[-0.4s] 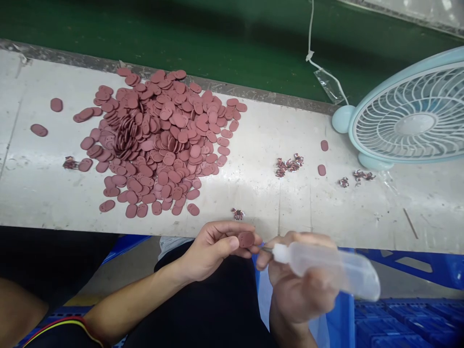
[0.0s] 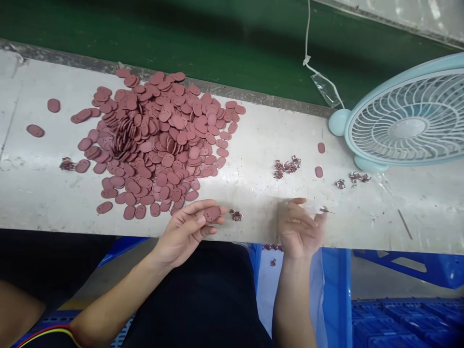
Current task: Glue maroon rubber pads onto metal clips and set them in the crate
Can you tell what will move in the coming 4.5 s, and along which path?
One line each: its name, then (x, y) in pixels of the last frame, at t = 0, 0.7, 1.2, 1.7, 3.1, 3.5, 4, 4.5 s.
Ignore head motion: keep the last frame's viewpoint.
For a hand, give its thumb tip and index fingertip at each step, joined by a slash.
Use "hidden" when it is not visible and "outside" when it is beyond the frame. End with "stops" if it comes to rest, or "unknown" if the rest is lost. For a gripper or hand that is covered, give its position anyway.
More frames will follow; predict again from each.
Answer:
maroon oval rubber pad: (211, 214) (217, 224) (235, 236) (241, 235) (270, 220) (265, 219) (269, 241) (269, 243)
metal clip: (236, 215) (244, 224) (241, 232) (246, 231) (288, 238) (305, 243) (286, 245) (274, 242)
left hand: (208, 216)/(215, 204) (215, 227)/(222, 213) (231, 241)/(234, 229) (237, 240)/(239, 245) (256, 235)/(266, 226) (261, 225)/(268, 229) (263, 243)/(268, 232) (265, 248)/(262, 243)
right hand: (314, 207)/(307, 200) (244, 229)/(243, 226) (242, 237)/(242, 229) (245, 235)/(247, 230) (293, 238)/(291, 233) (313, 243)/(307, 239) (283, 254)/(290, 244) (270, 252)/(276, 242)

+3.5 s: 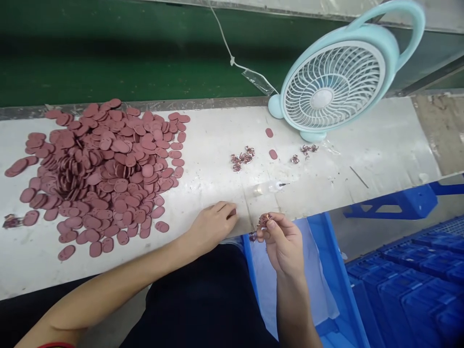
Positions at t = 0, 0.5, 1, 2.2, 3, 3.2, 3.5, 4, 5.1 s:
maroon oval rubber pad: (233, 213) (221, 232) (218, 233) (219, 233) (300, 235) (286, 228) (286, 228) (286, 228) (278, 233)
metal clip: (264, 222) (235, 230) (224, 230) (224, 228) (301, 233) (286, 227) (286, 227) (286, 227) (278, 232)
left hand: (230, 219)/(238, 221) (218, 235)/(222, 224) (217, 239)/(216, 235) (216, 237)/(217, 245) (198, 219)/(203, 220) (203, 222)/(207, 220) stops
right hand: (268, 220)/(266, 219) (236, 239)/(238, 228) (224, 241)/(224, 231) (225, 239)/(225, 231) (300, 231)/(300, 231) (285, 226)/(286, 226) (282, 225)/(285, 224) (281, 224)/(283, 223) (274, 238)/(276, 243)

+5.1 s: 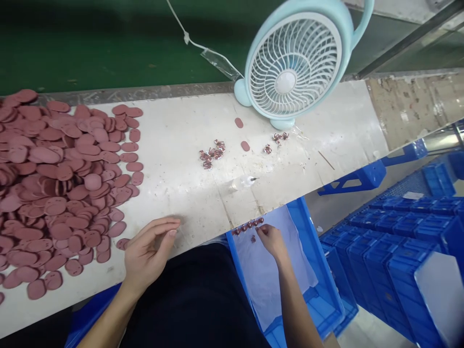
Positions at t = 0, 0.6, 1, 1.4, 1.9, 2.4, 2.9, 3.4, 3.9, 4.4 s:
blue crate with white liner: (283, 273) (283, 273) (283, 273) (283, 273) (283, 273) (283, 273) (283, 273) (307, 286) (302, 321) (276, 331)
left hand: (174, 232)/(179, 227) (169, 234)/(174, 229) (171, 233)/(176, 228) (172, 233)/(176, 227) (172, 233)/(176, 228) (173, 233)/(177, 227) (171, 233)/(177, 229) (170, 234)/(176, 228) (171, 238)/(177, 229) (162, 252)/(171, 250)
right hand: (257, 227)/(259, 231) (254, 226)/(257, 223) (253, 224)/(256, 221) (252, 224)/(255, 223) (261, 223)/(264, 221) (259, 221)/(262, 220) (268, 220)/(271, 220) (229, 240)/(234, 241) (215, 242)/(219, 236) (222, 252)/(225, 263)

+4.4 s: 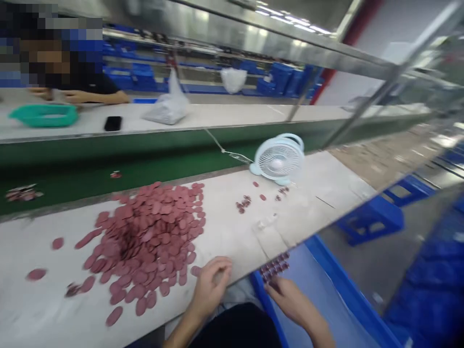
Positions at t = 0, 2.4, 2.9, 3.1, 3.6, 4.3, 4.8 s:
blue crate with white liner: (315, 295) hidden hidden hidden hidden (293, 251) (293, 251)
handful of metal clips: (22, 193) (103, 173) (230, 201) (224, 203) stops
metal clip with maroon pad: (115, 175) (115, 175) (115, 175) (144, 171) (193, 166) (227, 241) (228, 247)
left hand: (225, 267)/(230, 267) (124, 172)/(118, 167) (233, 200)/(232, 193) (202, 166)/(200, 161) (196, 164)/(194, 163) (227, 248)/(221, 235) (221, 252)/(220, 241)

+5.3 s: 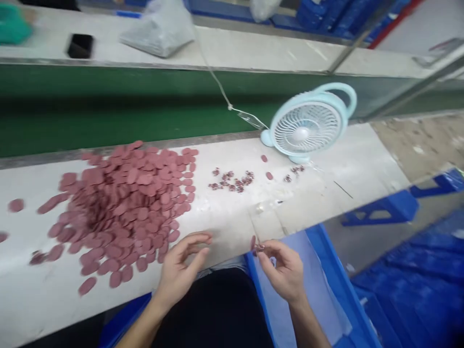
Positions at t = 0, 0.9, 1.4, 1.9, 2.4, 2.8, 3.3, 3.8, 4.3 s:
blue crate with white liner: (308, 288) (308, 288) (308, 288) (308, 288) (325, 302) (298, 318) (297, 277) stops
handful of metal clips: (221, 180) (221, 180) (221, 180) (221, 180) (221, 180) (221, 180) (221, 180) (221, 180) (240, 180)
metal clip with maroon pad: (256, 246) (284, 243) (285, 243) (287, 243) (281, 239) (281, 239) (281, 239) (281, 239) hidden
metal clip: hidden (271, 263) (271, 263) (271, 263) (271, 263) (271, 263) (270, 265) (260, 258) (244, 248)
left hand: (206, 248)/(208, 238) (207, 251)/(209, 245) (208, 251)/(210, 244) (209, 250)/(211, 245) (210, 251)/(213, 246) (209, 256)/(214, 252) (208, 259)/(213, 256) (217, 219)/(222, 211) (255, 199)/(259, 181)
right hand: (262, 252)/(262, 249) (284, 244)/(286, 243) (283, 243)/(286, 242) (285, 242)/(287, 241) (250, 275)/(253, 275) (247, 275)/(251, 276) (262, 266)/(265, 263) unknown

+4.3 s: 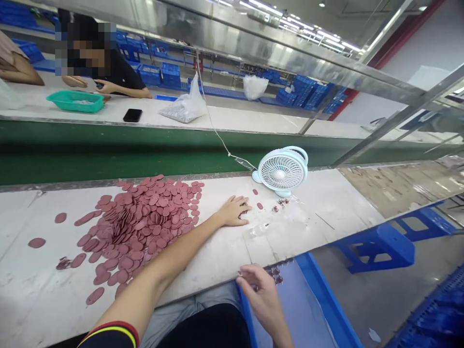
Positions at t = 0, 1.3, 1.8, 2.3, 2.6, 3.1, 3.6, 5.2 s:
clear glue bottle: (257, 230) (257, 230) (257, 230) (257, 230) (257, 230) (251, 235) (238, 247) hidden
handful of metal clips: (236, 209) (218, 243) stops
small cluster of metal clips: (245, 208) (222, 232) (227, 228) stops
maroon oval rubber pad: (181, 264) (181, 264) (181, 264) (181, 264) (186, 263) (197, 264) hidden (215, 269)
left hand: (249, 224)/(252, 209) outside unknown
right hand: (242, 278)/(241, 272) (218, 240)/(214, 234) (238, 250)/(237, 249) (269, 248)/(261, 242) (271, 242)/(259, 234) (261, 227)/(254, 228) (243, 240)/(229, 249) unknown

